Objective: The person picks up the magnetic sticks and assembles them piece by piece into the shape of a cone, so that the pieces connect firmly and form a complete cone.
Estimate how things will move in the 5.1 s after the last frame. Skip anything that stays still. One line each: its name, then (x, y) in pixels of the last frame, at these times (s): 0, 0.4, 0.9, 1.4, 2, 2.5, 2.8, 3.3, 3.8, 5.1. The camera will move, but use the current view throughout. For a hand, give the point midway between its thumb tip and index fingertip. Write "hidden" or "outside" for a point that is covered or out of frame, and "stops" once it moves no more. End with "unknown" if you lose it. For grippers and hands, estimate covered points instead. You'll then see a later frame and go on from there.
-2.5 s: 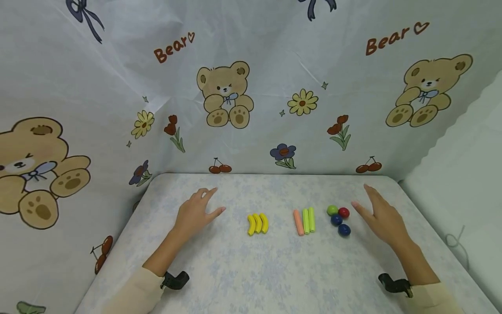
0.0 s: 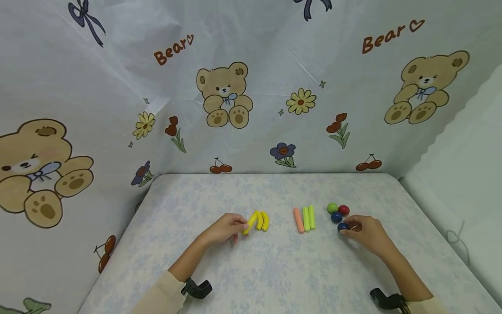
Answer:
yellow curved magnetic stick: (251, 222) (253, 223) (259, 232) (261, 235) (262, 237) (264, 243) (262, 252) (260, 259) (259, 263) (258, 267)
blue magnetic ball: (343, 228) (329, 226) (307, 228) (288, 229) (279, 229) (279, 234) (276, 241) (273, 246) (270, 246) (268, 252)
left hand: (252, 227) (255, 228) (261, 238) (265, 241) (265, 244) (267, 244) (269, 251) (268, 257) (267, 257) (265, 261)
right hand: (345, 229) (333, 227) (311, 230) (292, 230) (282, 230) (281, 235) (279, 242) (276, 247) (273, 247) (274, 218)

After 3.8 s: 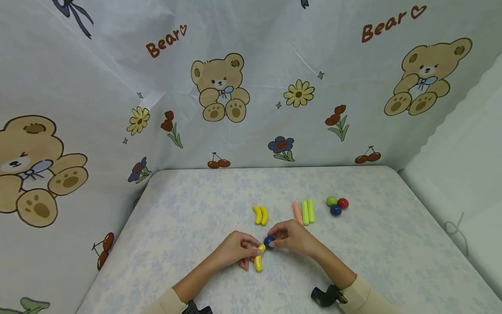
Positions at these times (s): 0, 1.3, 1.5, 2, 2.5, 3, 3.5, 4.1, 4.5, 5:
yellow curved magnetic stick: (265, 215) (265, 215) (264, 216) (267, 215) (270, 218) (280, 226) (282, 239) (279, 241) (274, 237) (270, 237)
blue magnetic ball: (269, 242) (267, 247) (267, 247) (267, 247) (268, 248) (265, 245) (263, 241) (262, 240) (260, 245) (257, 248)
right hand: (272, 242) (272, 213) (269, 213) (269, 215) (273, 219) (284, 228) (284, 241) (282, 243) (279, 240) (275, 240)

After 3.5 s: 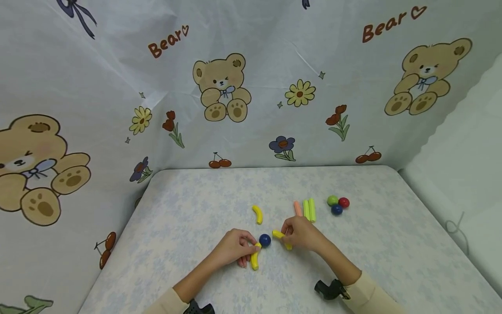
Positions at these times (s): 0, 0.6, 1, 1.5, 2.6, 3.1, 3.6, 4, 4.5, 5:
yellow curved magnetic stick: (254, 256) (254, 257) (261, 264) (260, 267) stops
yellow curved magnetic stick: (283, 238) (281, 240) (275, 236) (272, 236) stops
blue magnetic ball: (264, 240) (264, 239) (262, 244) (259, 247) stops
red magnetic ball: (344, 202) (344, 202) (344, 202) (344, 202) (344, 202) (344, 202) (344, 202) (346, 203) (344, 199) (328, 212)
right hand: (285, 240) (283, 242) (281, 239) (277, 239) (334, 191) (350, 197) (347, 202) (348, 202) (346, 198) (332, 214)

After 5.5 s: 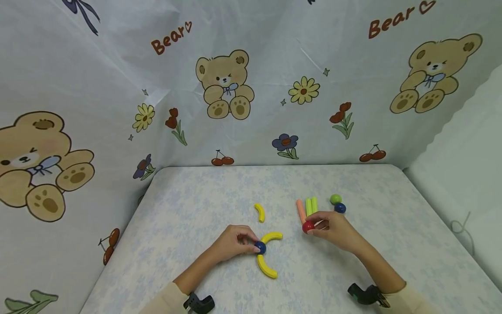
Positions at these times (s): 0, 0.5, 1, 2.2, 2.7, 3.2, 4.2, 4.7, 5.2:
yellow curved magnetic stick: (271, 235) (271, 235) (271, 235) (255, 244) (252, 245) stops
yellow curved magnetic stick: (261, 212) (261, 212) (261, 212) (261, 212) (261, 212) (260, 212) (265, 216) (275, 226) (279, 233)
blue magnetic ball: (260, 248) (260, 247) (260, 249) (253, 261) (253, 264) stops
red magnetic ball: (308, 227) (293, 236) (287, 237) (269, 235) (264, 235) stops
left hand: (263, 248) (263, 248) (262, 249) (261, 240) (260, 242) (256, 241) stops
right hand: (310, 229) (296, 237) (290, 239) (275, 236) (273, 221) (266, 213) (271, 221) (282, 230) (285, 238)

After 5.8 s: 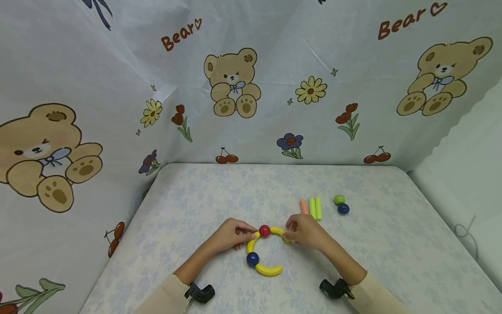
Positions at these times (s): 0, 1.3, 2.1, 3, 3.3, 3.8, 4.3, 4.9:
yellow curved magnetic stick: (268, 271) (273, 267) (279, 264) (284, 268) stops
yellow curved magnetic stick: (252, 242) (250, 244) (253, 244) (251, 266) stops
yellow curved magnetic stick: (282, 232) (275, 226) (275, 224) (264, 235) stops
blue magnetic ball: (253, 259) (256, 260) (262, 260) (268, 276) stops
red magnetic ball: (264, 230) (259, 229) (259, 229) (251, 246) stops
left hand: (260, 236) (259, 234) (268, 219) (264, 236) stops
right hand: (288, 235) (281, 269) (286, 264) (286, 261) (294, 243) (328, 206) (345, 200) (351, 203)

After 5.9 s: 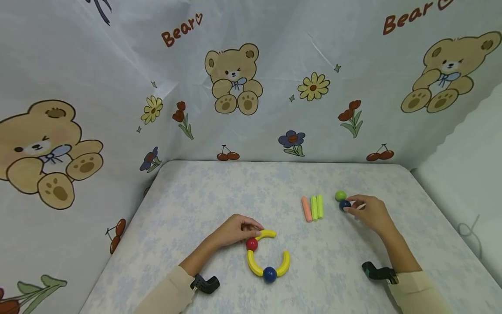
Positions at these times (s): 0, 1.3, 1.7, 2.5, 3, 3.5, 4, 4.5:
blue magnetic ball: (344, 206) (339, 205) (325, 210) (292, 229) (281, 234) stops
right hand: (350, 206) (343, 207) (330, 212) (295, 231) (285, 236) (283, 236) (294, 249) (291, 261)

